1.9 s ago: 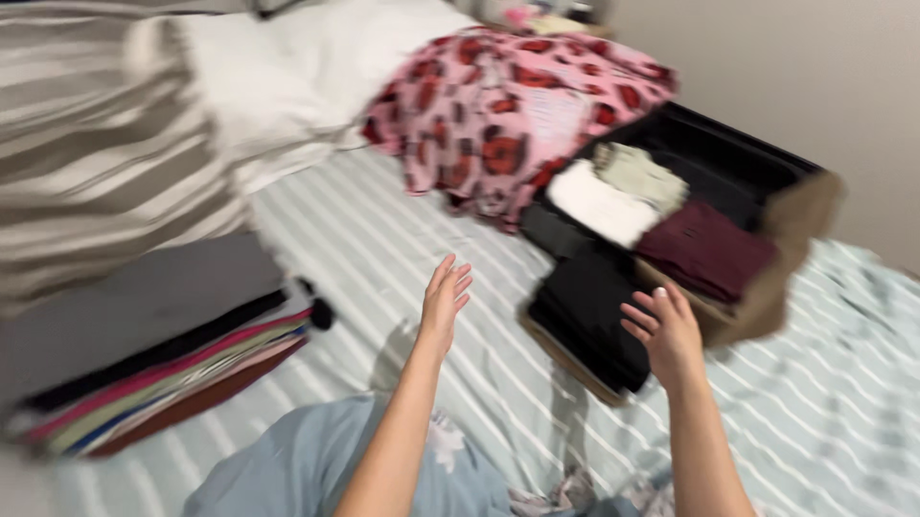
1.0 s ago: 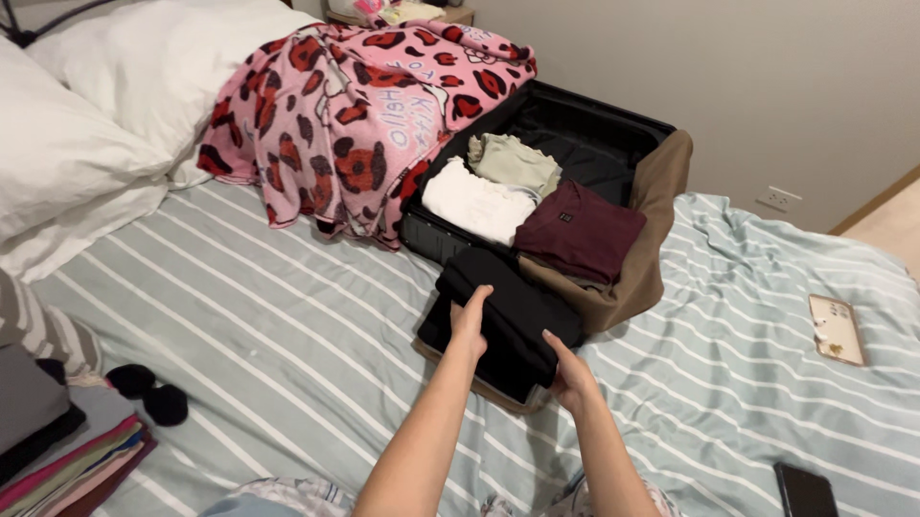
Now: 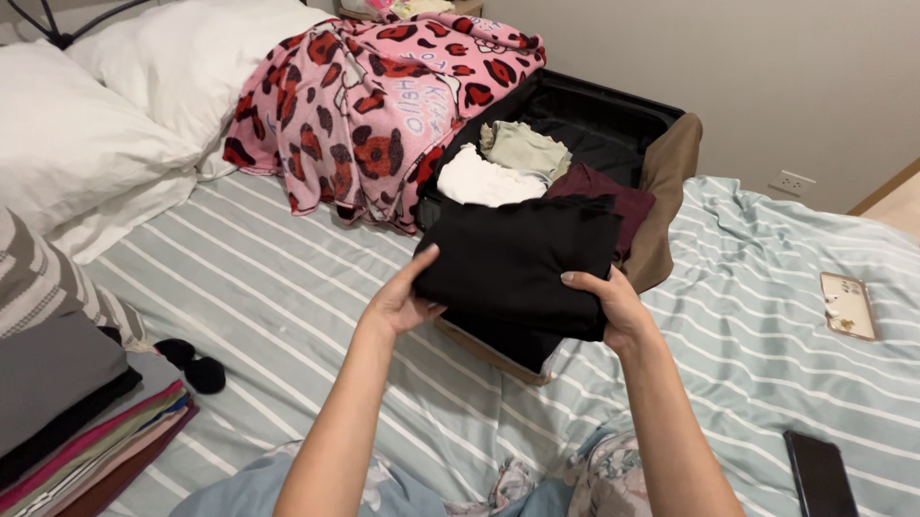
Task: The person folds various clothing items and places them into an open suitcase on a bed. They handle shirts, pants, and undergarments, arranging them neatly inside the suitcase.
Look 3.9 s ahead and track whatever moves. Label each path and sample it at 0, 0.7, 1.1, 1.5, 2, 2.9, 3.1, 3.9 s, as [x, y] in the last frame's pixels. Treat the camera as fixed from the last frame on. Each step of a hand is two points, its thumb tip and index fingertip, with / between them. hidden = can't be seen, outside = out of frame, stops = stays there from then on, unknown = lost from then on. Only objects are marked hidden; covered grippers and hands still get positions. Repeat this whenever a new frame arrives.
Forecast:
folded black garment: [520, 266] [372, 305] [361, 311] [345, 317] [345, 317] [345, 317] [345, 317] hidden
stack of folded navy, grey and tan clothes: [506, 345] [506, 345] [506, 345] [504, 309] [509, 317] [517, 302] [545, 259] [627, 111]
left hand: [434, 252]/[445, 256] [329, 310]/[325, 306] [348, 299]/[319, 269] [464, 299]/[437, 282] [461, 303]/[458, 317] [441, 303]/[461, 300] [464, 258]/[482, 258] [573, 112]/[572, 117]
right hand: [565, 274]/[562, 257] [418, 305]/[432, 300] [432, 329]/[443, 315] [521, 328]/[559, 332] [526, 339]/[534, 342] [573, 317]/[549, 322] [592, 275]/[573, 276] [655, 124]/[663, 114]

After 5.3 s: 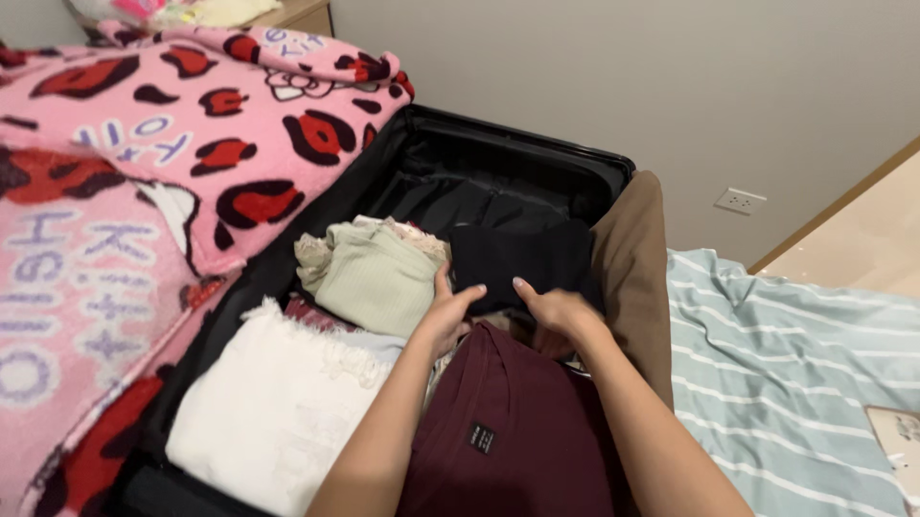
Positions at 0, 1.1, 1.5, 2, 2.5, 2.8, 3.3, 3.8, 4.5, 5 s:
stack of folded navy, grey and tan clothes: [523, 266] [526, 284] [538, 277] [535, 270] [550, 270] stops
left hand: [483, 288]/[447, 262] [422, 265]/[395, 237] [462, 286]/[455, 260] [475, 296]/[472, 310] [226, 448]/[209, 394] outside/[119, 513] outside outside outside outside
right hand: [520, 284]/[544, 336] [551, 299]/[569, 288] [562, 294]/[609, 264] [512, 332]/[511, 272] [542, 350]/[550, 312] outside/[465, 514] unknown

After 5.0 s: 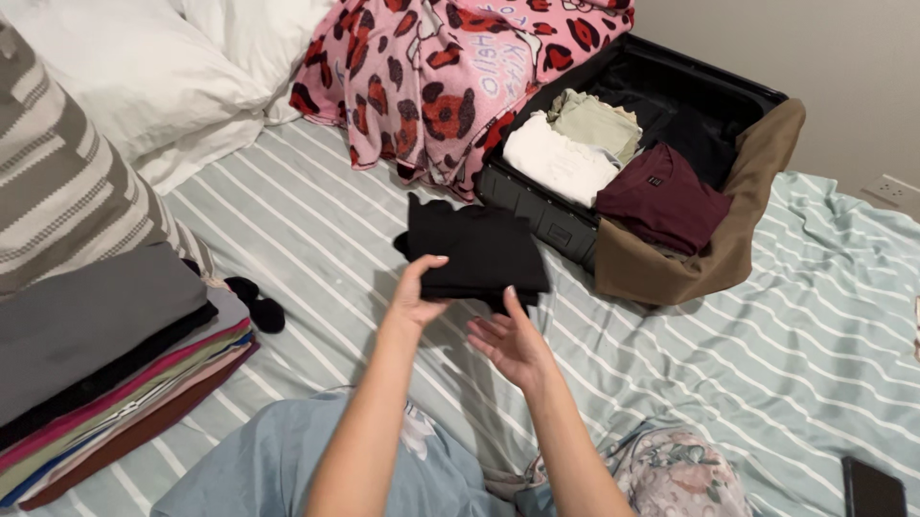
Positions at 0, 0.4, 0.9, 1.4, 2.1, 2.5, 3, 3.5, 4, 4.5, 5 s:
folded black garment: [474, 254] [528, 270] [520, 277] [542, 287] [713, 152] [724, 98] [694, 140] [698, 128] [712, 138] stops
left hand: [441, 261]/[451, 253] [490, 299]/[493, 286] [505, 266]/[544, 257] [509, 269]/[552, 265] [667, 147]/[668, 154] [690, 113]/[662, 109] [660, 150]/[652, 130] [677, 170]/[676, 147] [613, 155]/[598, 132] [541, 219]/[534, 209] [400, 261]/[387, 246]
right hand: [516, 292]/[492, 312] [567, 274]/[589, 261] [582, 271]/[576, 263] [596, 305]/[578, 289] [743, 152]/[759, 135] [744, 107]/[754, 96] [706, 149]/[731, 146] [678, 156]/[682, 142] [695, 178]/[713, 165] [648, 251]/[650, 240] [562, 265]/[563, 245]

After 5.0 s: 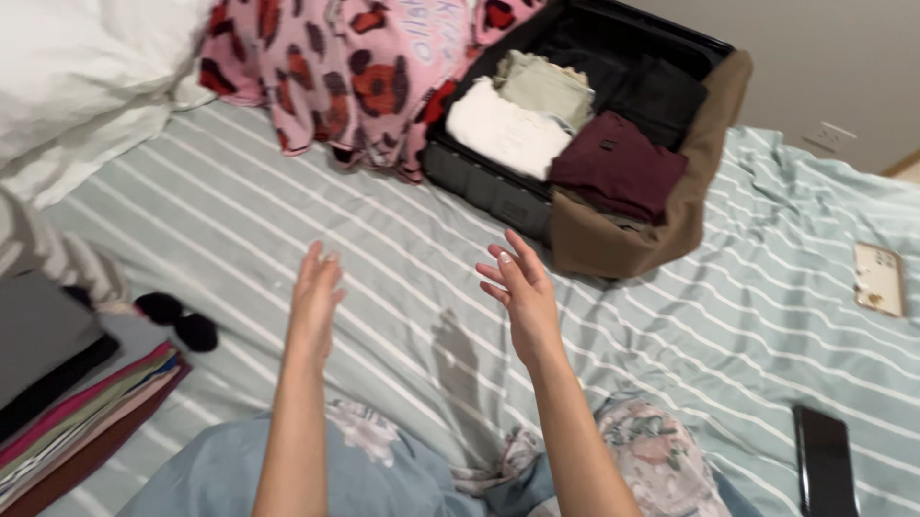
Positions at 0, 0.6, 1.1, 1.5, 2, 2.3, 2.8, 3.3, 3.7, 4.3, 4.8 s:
rolled black socks: [197, 332] [202, 326] [375, 289] [394, 294] [413, 287] [425, 287] [431, 293] [513, 284] [595, 257] [655, 117] [597, 97]
rolled black socks: [160, 307] [160, 307] [160, 307] [160, 307] [160, 300] [168, 306] [252, 339] [493, 294] [580, 263] [645, 125] [589, 108]
left hand: [332, 262]/[319, 245] [263, 335]/[232, 312] [367, 263]/[386, 246] [279, 286]/[240, 266] [224, 308]/[174, 283] [215, 311]/[156, 306] [276, 313]/[264, 311] [495, 279]/[493, 271] [571, 249]/[573, 231] [582, 159]/[565, 139] [562, 136]/[532, 114]
right hand: [506, 255]/[509, 231] [382, 257]/[389, 234] [372, 268]/[372, 247] [392, 287]/[392, 261] [417, 278]/[418, 254] [428, 280]/[431, 257] [434, 286]/[432, 263] [506, 277]/[516, 257] [580, 255]/[583, 242] [647, 121]/[657, 114] [589, 96]/[608, 89]

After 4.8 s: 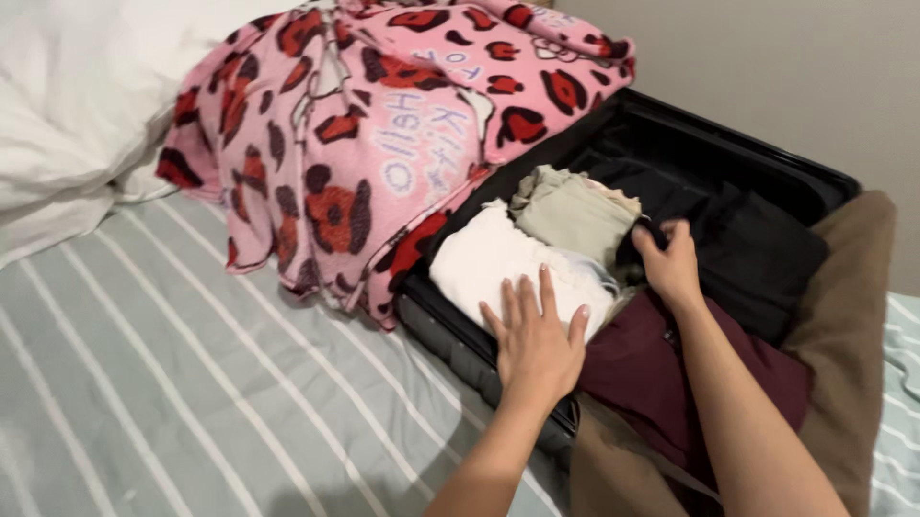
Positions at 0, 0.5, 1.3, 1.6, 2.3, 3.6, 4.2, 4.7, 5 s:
rolled black socks: [647, 236] [637, 255] [605, 289] hidden hidden hidden hidden hidden hidden
rolled black socks: [632, 250] [621, 261] [593, 294] hidden hidden hidden hidden hidden hidden
stack of folded colorful shirts with grey top: outside outside outside outside outside outside outside outside [139, 451]
left hand: [584, 307]/[538, 262] [576, 303]/[530, 262] [507, 343]/[477, 293] outside unknown
right hand: [634, 228]/[663, 220] [642, 263]/[652, 230] [650, 416]/[672, 367] [539, 509]/[559, 449] outside outside outside outside [167, 507]/[193, 500]

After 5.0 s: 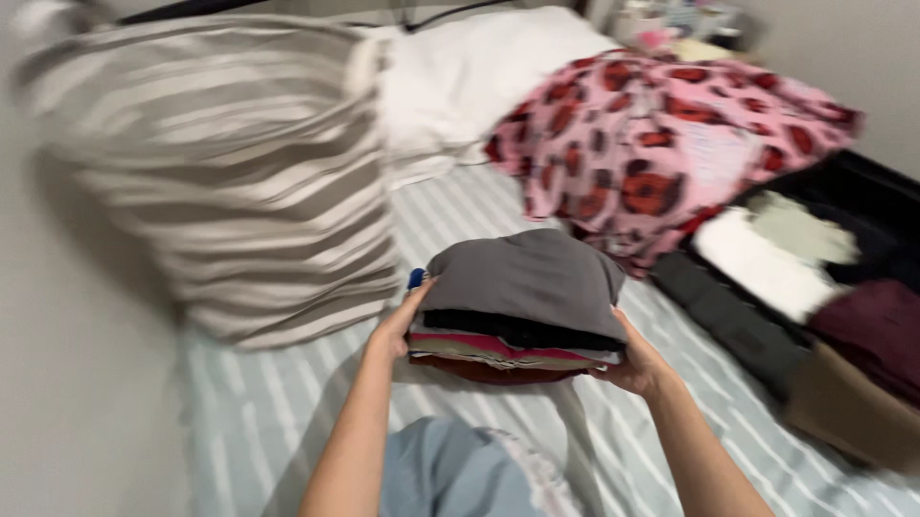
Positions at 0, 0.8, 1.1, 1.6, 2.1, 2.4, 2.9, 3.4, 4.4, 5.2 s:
stack of folded colorful shirts with grey top: [520, 302] [677, 322] [689, 318] [682, 325] [682, 325] [682, 325] [682, 325] [682, 325] [692, 325] [691, 335]
left hand: [432, 281]/[424, 283] [619, 237]/[607, 217] [766, 302]/[750, 280] [764, 328]/[753, 290] [802, 389]/[756, 337] [758, 378]/[718, 346] [713, 270]/[656, 255] [758, 283]/[739, 231] [661, 273]/[649, 263] [651, 305]/[611, 311]
right hand: [617, 304]/[594, 317] [782, 384]/[744, 392] [796, 374]/[782, 398] [773, 375]/[815, 339] [904, 501]/outside outside [836, 384]/[867, 350] [819, 343]/[851, 316] [782, 362]/[855, 325] [719, 367]/[742, 316]

